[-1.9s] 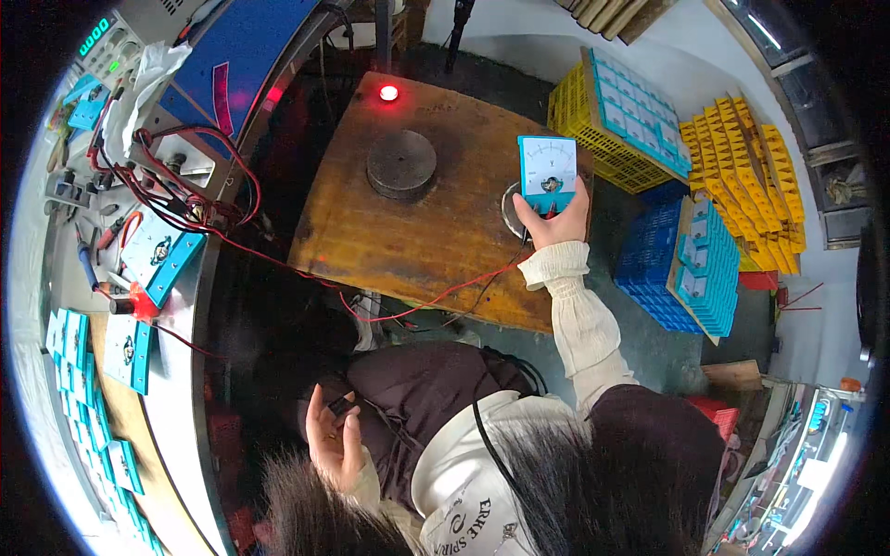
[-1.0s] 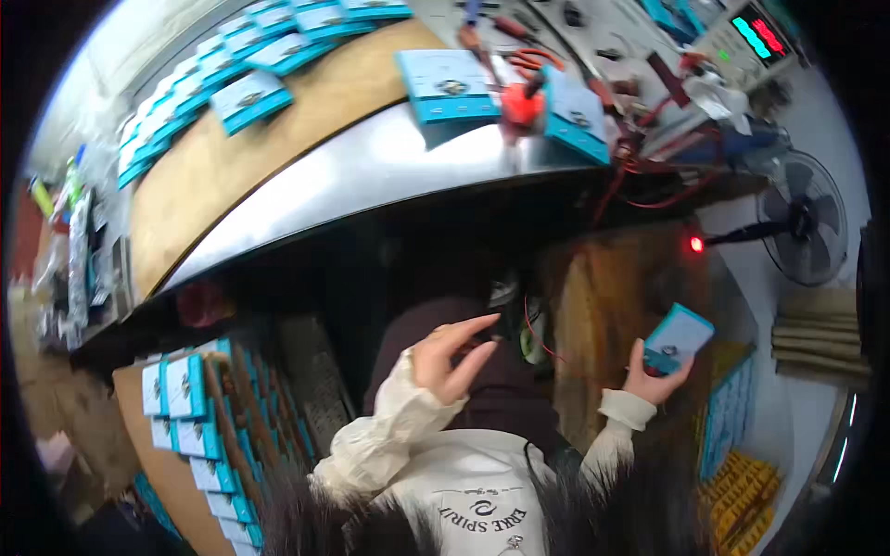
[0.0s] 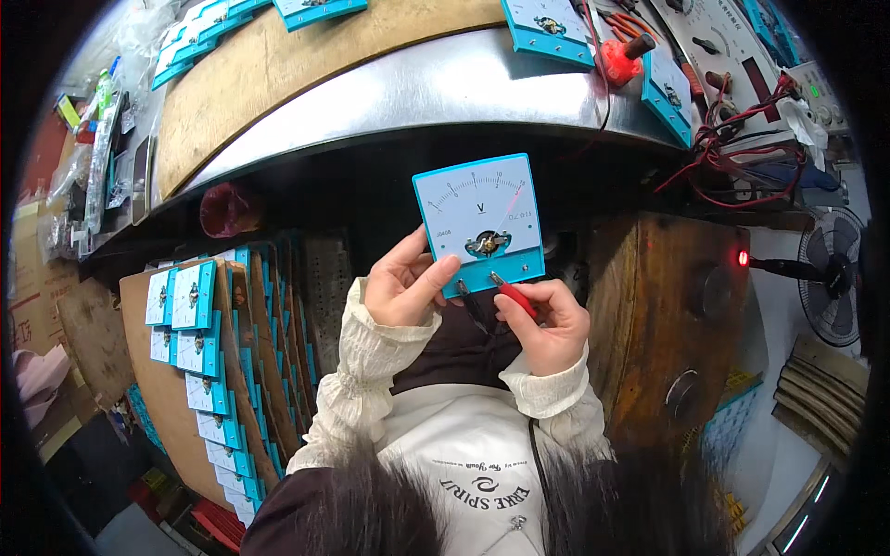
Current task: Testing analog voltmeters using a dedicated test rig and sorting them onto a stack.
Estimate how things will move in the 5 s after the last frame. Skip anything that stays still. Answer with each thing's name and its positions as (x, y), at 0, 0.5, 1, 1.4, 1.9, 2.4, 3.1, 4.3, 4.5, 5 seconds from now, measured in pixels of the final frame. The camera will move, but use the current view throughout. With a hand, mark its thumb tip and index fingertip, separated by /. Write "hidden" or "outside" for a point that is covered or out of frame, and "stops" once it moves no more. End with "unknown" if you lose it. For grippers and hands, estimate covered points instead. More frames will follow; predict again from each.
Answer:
teal analog voltmeter: (480, 225) (502, 221) (504, 212) (565, 241) (734, 291) (495, 227) (443, 223) (496, 216) (458, 195) (132, 396)
red and black alligator clip test leads: (515, 296) (532, 296) (535, 283) (575, 303) (541, 299) (505, 296) (488, 291) (530, 291) (571, 306) (499, 275)
left hand: (453, 261)/(446, 218) (476, 253)/(470, 213) (481, 243)/(474, 204) (539, 291)/(538, 235) (537, 290)/(541, 237) (463, 276)/(454, 243) (412, 269)/(412, 227) (467, 253)/(465, 216) (435, 247)/(435, 219) (160, 405)/(155, 396)
right hand: (501, 300)/(515, 293) (518, 300)/(531, 291) (523, 284)/(538, 275) (535, 292)/(641, 246) (711, 281)/(742, 302) (474, 292)/(556, 223) (477, 299)/(506, 275) (519, 296)/(535, 283) (538, 287)/(547, 276) (482, 278)/(486, 264)

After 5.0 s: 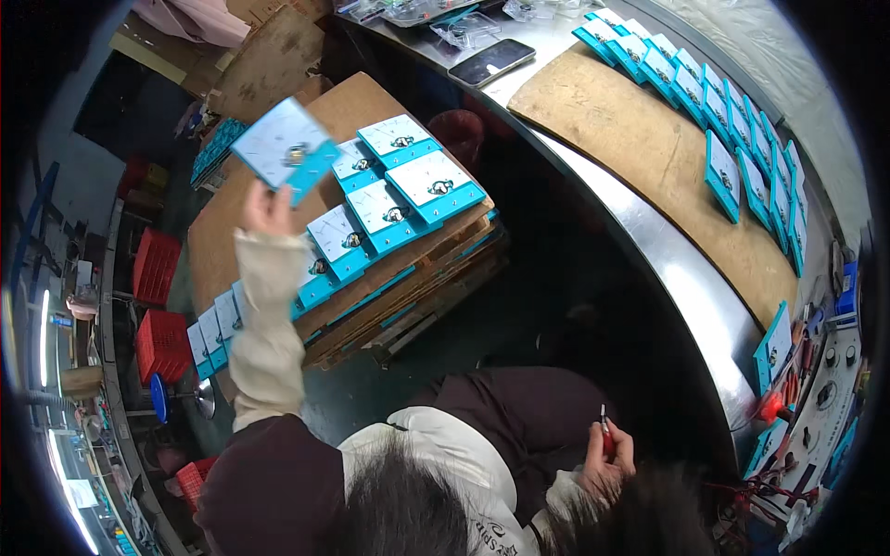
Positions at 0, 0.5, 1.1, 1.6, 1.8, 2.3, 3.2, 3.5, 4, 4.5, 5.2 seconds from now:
teal analog voltmeter: (286, 150) (320, 186) stops
teal analog voltmeter: (722, 177) (722, 177) (722, 178) (657, 339) (661, 355) (658, 393) (653, 382) (662, 416) outside stops
red and black alligator clip test leads: (606, 435) (629, 465) (598, 461) (616, 454) (608, 435) (603, 449) (625, 439) (632, 456) outside stops
left hand: (296, 189)/(298, 177) (310, 186)/(286, 171) (708, 170)/(690, 159) (634, 346)/(636, 302) (638, 373)/(643, 318) (636, 400)/(644, 355) (631, 387)/(638, 350) (625, 430)/(643, 397) (647, 435)/(665, 416) (628, 458)/(682, 425) (627, 455)/(667, 413)
right hand: (598, 426)/(607, 421) (624, 454)/(632, 451) (592, 451)/(608, 451) (605, 435)/(623, 438) (598, 419)/(614, 424) (596, 432)/(610, 440) (618, 432)/(639, 440) (609, 431)/(687, 450) outside stops

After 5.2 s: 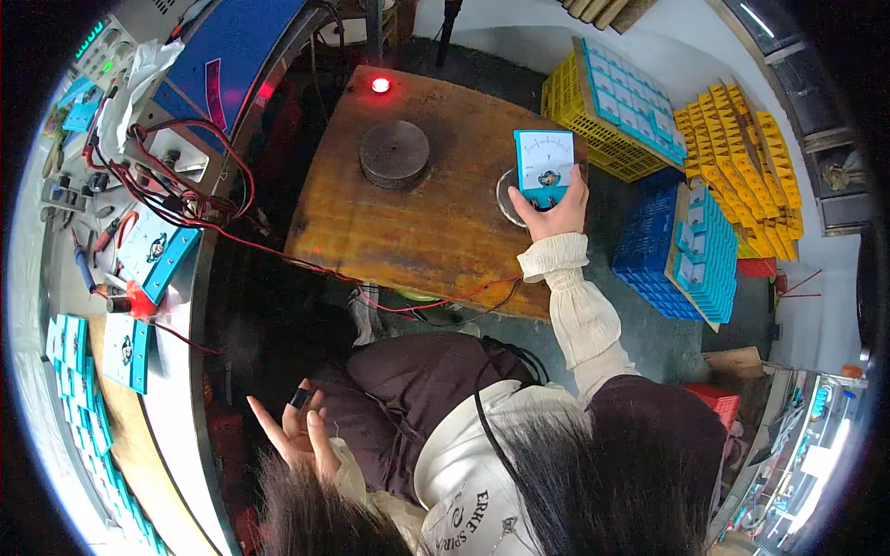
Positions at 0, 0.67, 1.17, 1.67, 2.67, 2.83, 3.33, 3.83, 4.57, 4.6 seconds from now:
teal analog voltmeter: (544, 167) (457, 180) (276, 462) (277, 452) (243, 423) (253, 409) outside outside stops
red and black alligator clip test leads: (549, 204) (469, 235) (324, 468) (327, 446) (339, 380) (329, 413) (315, 360) (318, 352) (337, 320) (332, 329)
left hand: (308, 413)/(251, 397) (322, 425)/(302, 401) (293, 504)/(267, 491) (292, 497)/(268, 480) (263, 467)/(243, 456) (274, 465)/(266, 460) outside outside outside outside
right hand: (515, 192)/(579, 167) (419, 242)/(481, 169) (335, 477)/(322, 464) unknown

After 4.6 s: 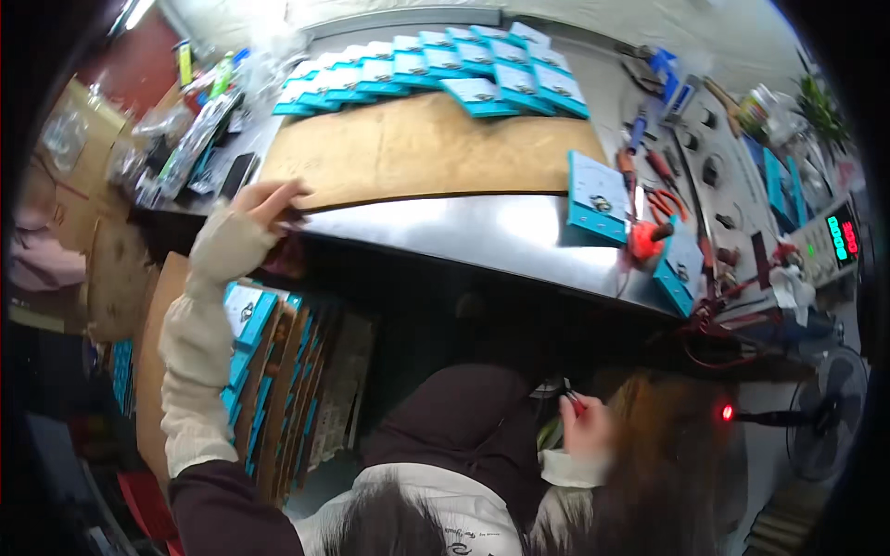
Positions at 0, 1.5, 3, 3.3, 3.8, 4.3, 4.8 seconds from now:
teal analog voltmeter: (480, 97) (497, 332) (583, 383) (668, 510) (665, 530) (666, 530) (680, 515)
red and black alligator clip test leads: (576, 403) (512, 411) (561, 432) (637, 527) (638, 540) (639, 539) (652, 526)
left hand: (284, 211)/(298, 188) (475, 355)/(474, 312) (536, 408)/(542, 366) (526, 439)/(551, 394) (531, 430)/(552, 395) (506, 429)/(530, 399) (517, 409)/(535, 387)
right hand: (566, 402)/(576, 398) (491, 411)/(526, 395) (526, 422)/(623, 399) (634, 498)/(665, 525) (648, 516)/(659, 551) (648, 515)/(660, 551) (658, 499)/(678, 532)

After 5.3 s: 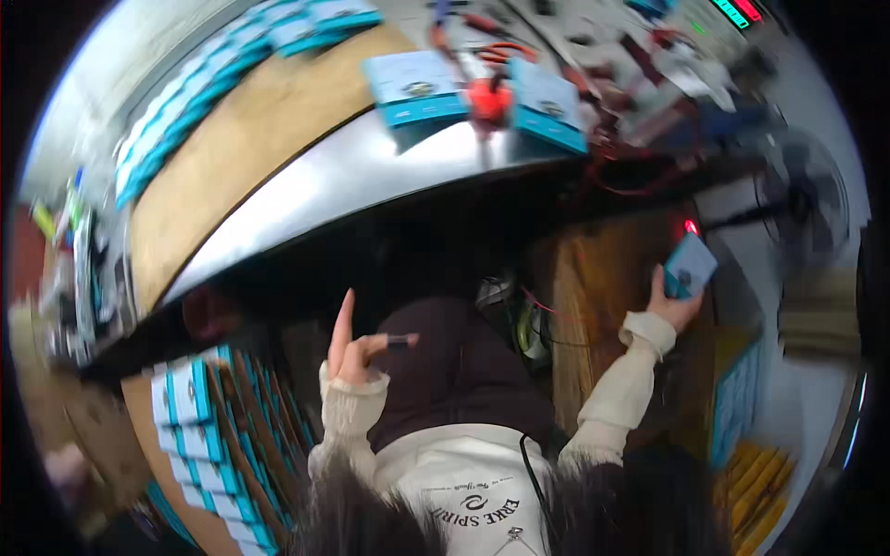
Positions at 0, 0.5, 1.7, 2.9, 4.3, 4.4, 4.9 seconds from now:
teal analog voltmeter: (688, 267) (400, 290) hidden (212, 371) (207, 517) stops
teal analog voltmeter: hidden hidden hidden hidden (289, 28) (292, 31) (228, 137)
teal analog voltmeter: hidden hidden hidden hidden (340, 9) (343, 9) (277, 103)
red and black alligator clip test leads: (587, 372) (422, 351) (443, 341) (407, 357) (502, 328) (512, 334) (492, 325)
right hand: (660, 265)/(697, 275) (403, 362)/(454, 287) (438, 350)/(445, 329) (395, 363)/(392, 347) (489, 326)/(497, 319) (500, 331)/(509, 324) (482, 325)/(489, 319)

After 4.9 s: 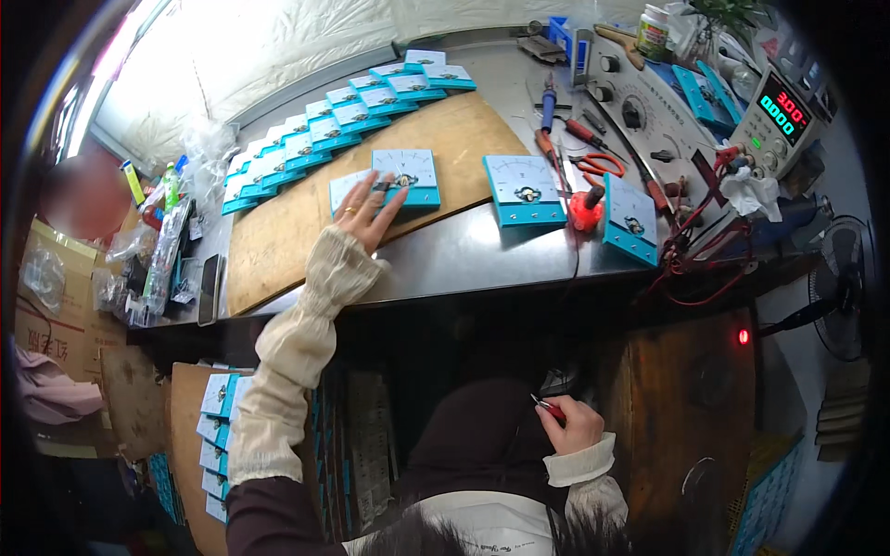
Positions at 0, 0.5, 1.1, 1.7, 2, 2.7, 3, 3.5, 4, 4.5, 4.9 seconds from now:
teal analog voltmeter: (353, 195) (355, 204) (430, 344) (481, 348) (481, 347) (454, 353) (456, 352) (481, 328) (471, 318) (459, 327) (457, 330)
red and black alligator clip test leads: (552, 410) (497, 404) (476, 418) (503, 427) (533, 414) (497, 404) (495, 403) (517, 387) (512, 379) (502, 388) (500, 389)
small dark cylindrical tool: (594, 196) (594, 196) (594, 196) (594, 196) (594, 196) (594, 196) (594, 196) (594, 196) (607, 182) (606, 176) (598, 179)
left hand: (382, 221)/(395, 183) (344, 246)/(333, 213) (420, 370)/(418, 339) (465, 377)/(458, 344) (465, 373)/(461, 343) (445, 380)/(434, 345) (445, 381)/(442, 351) (461, 365)/(456, 330) (451, 356)/(446, 319) (441, 364)/(436, 328) (439, 366)/(434, 329)
right hand: (543, 409)/(550, 405) (490, 407)/(497, 395) (465, 419)/(472, 408) (483, 428)/(498, 412) (517, 417)/(535, 407) (488, 406)/(503, 399) (491, 408)/(504, 396) (593, 207)/(610, 183) (587, 177)/(604, 187) (604, 177)/(620, 162) (598, 180)/(613, 163)

